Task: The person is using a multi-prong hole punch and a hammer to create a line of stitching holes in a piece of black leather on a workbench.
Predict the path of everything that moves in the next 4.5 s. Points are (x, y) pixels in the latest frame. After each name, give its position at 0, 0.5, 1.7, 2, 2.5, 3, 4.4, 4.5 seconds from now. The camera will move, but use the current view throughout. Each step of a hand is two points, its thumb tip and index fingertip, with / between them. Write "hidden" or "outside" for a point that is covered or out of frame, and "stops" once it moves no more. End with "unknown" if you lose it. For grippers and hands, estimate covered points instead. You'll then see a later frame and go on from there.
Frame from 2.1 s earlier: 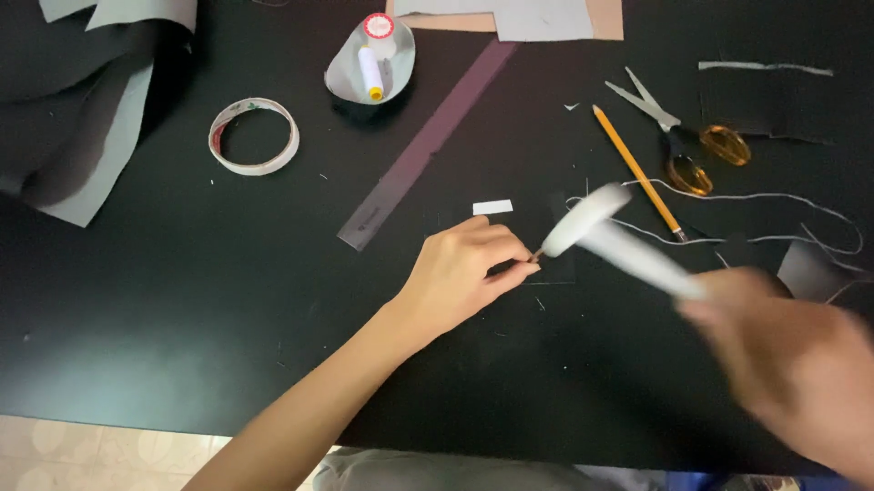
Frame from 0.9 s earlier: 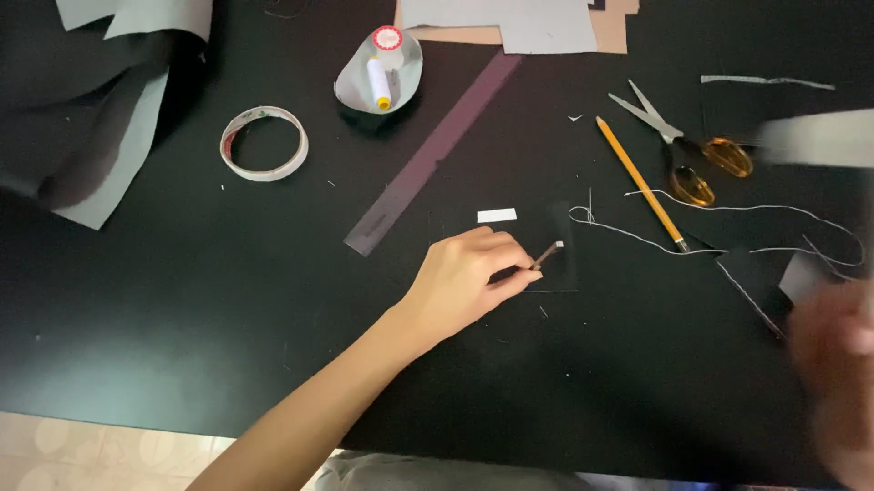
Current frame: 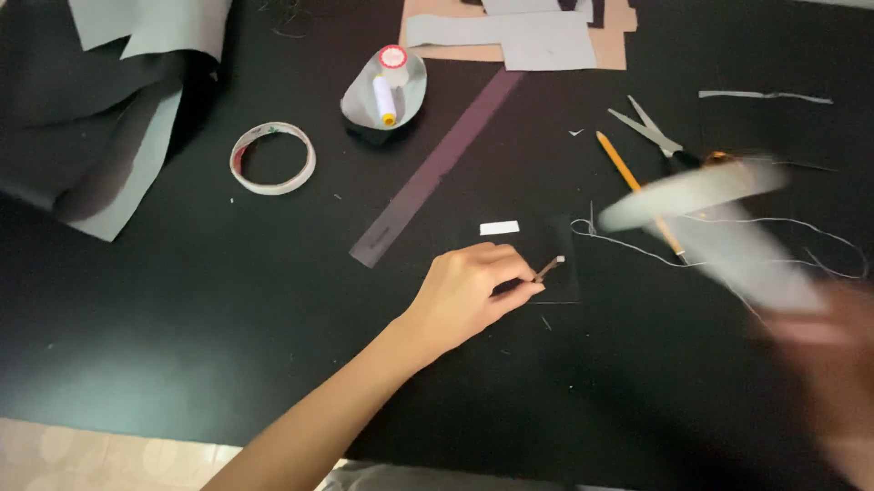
white hammer: (731, 251) (759, 248) (651, 273) (686, 265) (587, 247) (579, 262) (580, 220) (580, 219)
metal multi-prong hole punch: (542, 274) (545, 274) (540, 274) (546, 268) (543, 259) (571, 258) (562, 260) (562, 260)
left hand: (540, 281)/(531, 282) (541, 281)/(532, 283) (539, 280)/(528, 282) (539, 281)/(528, 284) (531, 281)/(520, 283) (493, 288)/(513, 286) (490, 288)/(496, 295) (491, 290)/(500, 295)
right hand: (764, 337)/(762, 347) (758, 329)/(765, 361) (728, 336)/(738, 344) (720, 334)/(698, 332) (539, 272)/(543, 237) (568, 270)/(568, 250) (563, 255)/(570, 250) (562, 256)/(569, 250)

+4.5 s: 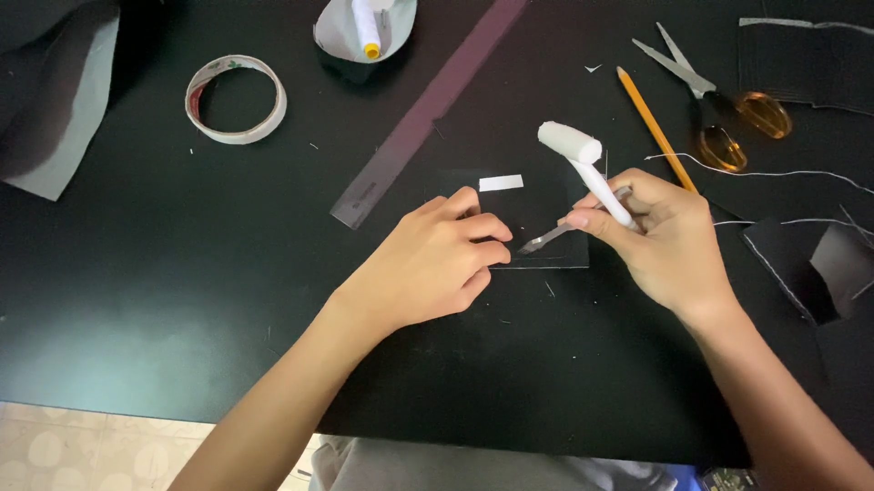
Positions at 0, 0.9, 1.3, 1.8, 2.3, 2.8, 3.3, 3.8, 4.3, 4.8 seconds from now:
white hammer: (591, 177) (583, 190) (583, 193) (579, 191) (561, 203) (565, 195) (558, 200) (540, 209) (541, 206) (518, 217)
metal multi-prong hole punch: (568, 225) (567, 225) (566, 226) (566, 224) (557, 228) (558, 224) (557, 226) (550, 228) (551, 227) (542, 230)
left hand: (488, 259)/(497, 264) (432, 231)/(434, 222) (427, 232)/(435, 233) (455, 246)/(478, 255) (469, 257)/(496, 258) stops
right hand: (569, 221)/(577, 213) (566, 225)/(573, 212) (565, 226)/(573, 212) (564, 226)/(573, 212) (554, 234)/(568, 219) (554, 228)/(566, 215) (551, 233)/(567, 216) (543, 239)/(562, 224) (544, 237)/(560, 219) (534, 241)/(549, 231)

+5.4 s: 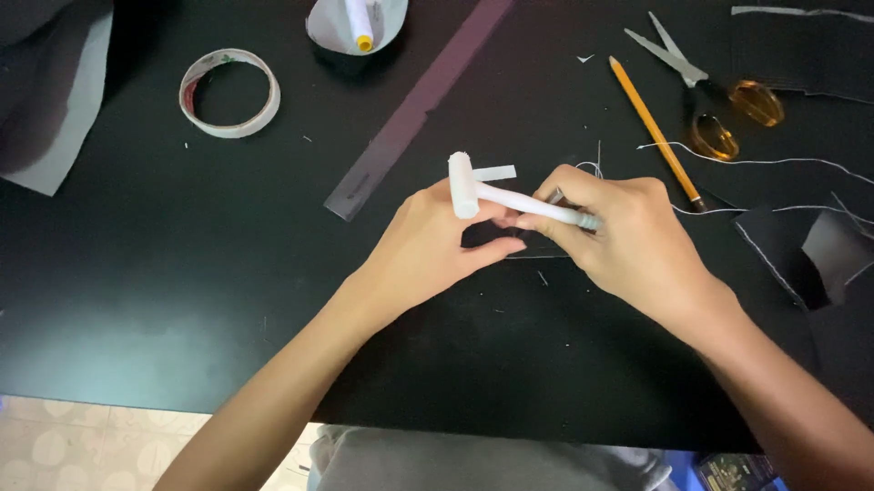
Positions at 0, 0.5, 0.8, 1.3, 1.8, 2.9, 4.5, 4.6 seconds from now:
white hammer: (513, 200) (541, 196) (514, 204) (496, 210) (596, 164) (630, 220) (680, 228) (718, 201)
left hand: (513, 248)/(513, 230) (490, 238)/(489, 246) (489, 238)/(489, 243) (529, 240)/(522, 216) (526, 233)/(516, 232) (527, 231)/(520, 234) stops
right hand: (528, 231)/(534, 215) (540, 227)/(560, 216) (529, 230)/(544, 224) (525, 229)/(533, 219) (620, 223)/(598, 209) (712, 281)/(721, 272) (756, 305)/(750, 306) (717, 302)/(733, 310)

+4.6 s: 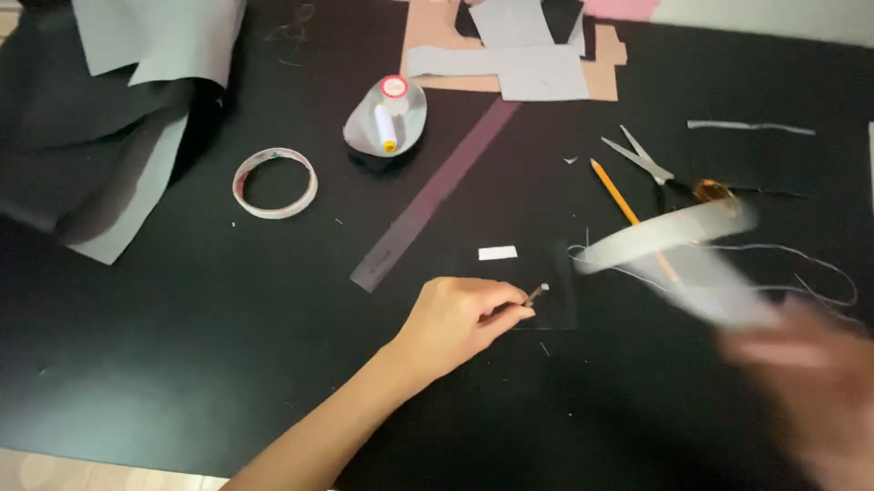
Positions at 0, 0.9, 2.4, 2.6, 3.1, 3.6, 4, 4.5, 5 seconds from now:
white hammer: (699, 276) (627, 302) (540, 257) (539, 261) (586, 229) (569, 241) (566, 244) (525, 257) (524, 261)
metal multi-prong hole punch: (531, 297) (531, 296) (550, 290) (550, 292) (569, 278) (557, 287) (556, 288) (535, 288) (535, 290)
left hand: (528, 306)/(523, 308) (526, 309)/(527, 303) (483, 317)/(486, 328) (480, 316)/(484, 327) (472, 318)/(484, 327) (460, 319)/(453, 336) stops
right hand: (709, 370)/(727, 378) (692, 369)/(697, 371) (543, 299)/(549, 292) (547, 299)/(547, 292) (580, 275)/(574, 278) (564, 287)/(560, 286) (560, 289)/(560, 287) (529, 296)/(534, 290) (530, 301)/(532, 292)

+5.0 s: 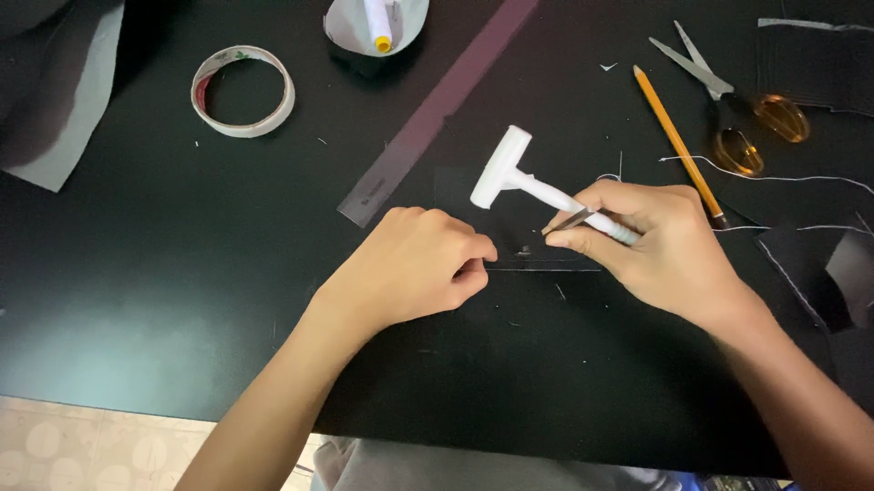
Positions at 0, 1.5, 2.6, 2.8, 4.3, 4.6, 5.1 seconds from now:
white hammer: (546, 194) (529, 196) (682, 222) (625, 243) (612, 233) (667, 230) (655, 236)
metal multi-prong hole punch: (557, 229) (541, 229) (543, 229) (541, 234) (540, 226) (537, 240) (535, 240)
left hand: (463, 261)/(450, 279) (518, 248)/(526, 242) (543, 249)/(533, 245) (544, 251)/(533, 246) (542, 250)/(522, 250) stops
right hand: (550, 242)/(553, 231) (536, 242)/(548, 234) (740, 277)/(713, 310) (704, 299)/(699, 305) (713, 295)/(719, 284) (732, 293)/(723, 329) (730, 293)/(737, 299)

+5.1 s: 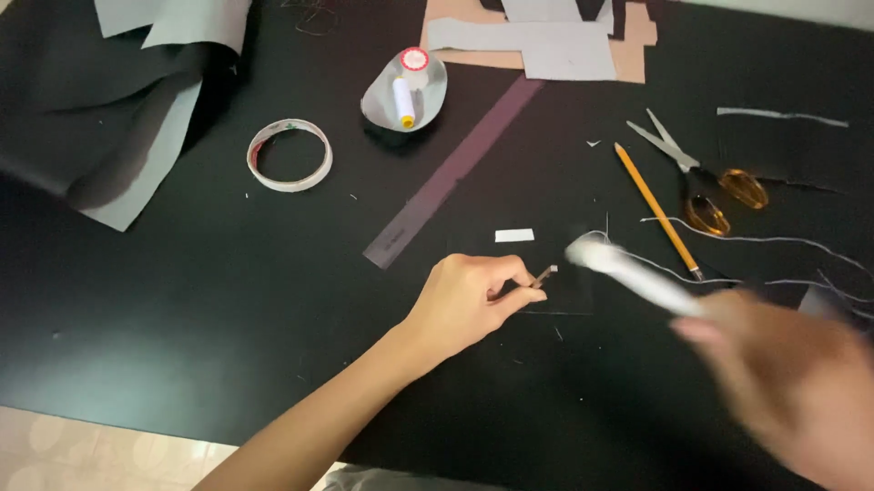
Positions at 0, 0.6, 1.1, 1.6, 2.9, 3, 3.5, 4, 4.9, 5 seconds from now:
white hammer: (642, 281) (777, 261) (787, 296) (629, 242) (634, 200) (620, 210) (590, 229) (581, 244) stops
metal multi-prong hole punch: (538, 281) (543, 275) (541, 278) (538, 271) (589, 248) (581, 254) (562, 267) stops
left hand: (543, 294)/(523, 292) (544, 291)/(522, 292) (543, 293)/(525, 292) (537, 295)/(525, 289) (484, 298)/(499, 304) (486, 299)/(501, 303) (472, 297)/(481, 310) stops
right hand: (708, 332)/(716, 338) (737, 324)/(726, 350) (744, 344)/(733, 359) (586, 282)/(587, 249) (599, 235)/(600, 238) (591, 242)/(593, 244) (567, 260)/(567, 257) (557, 269)/(561, 257) stops

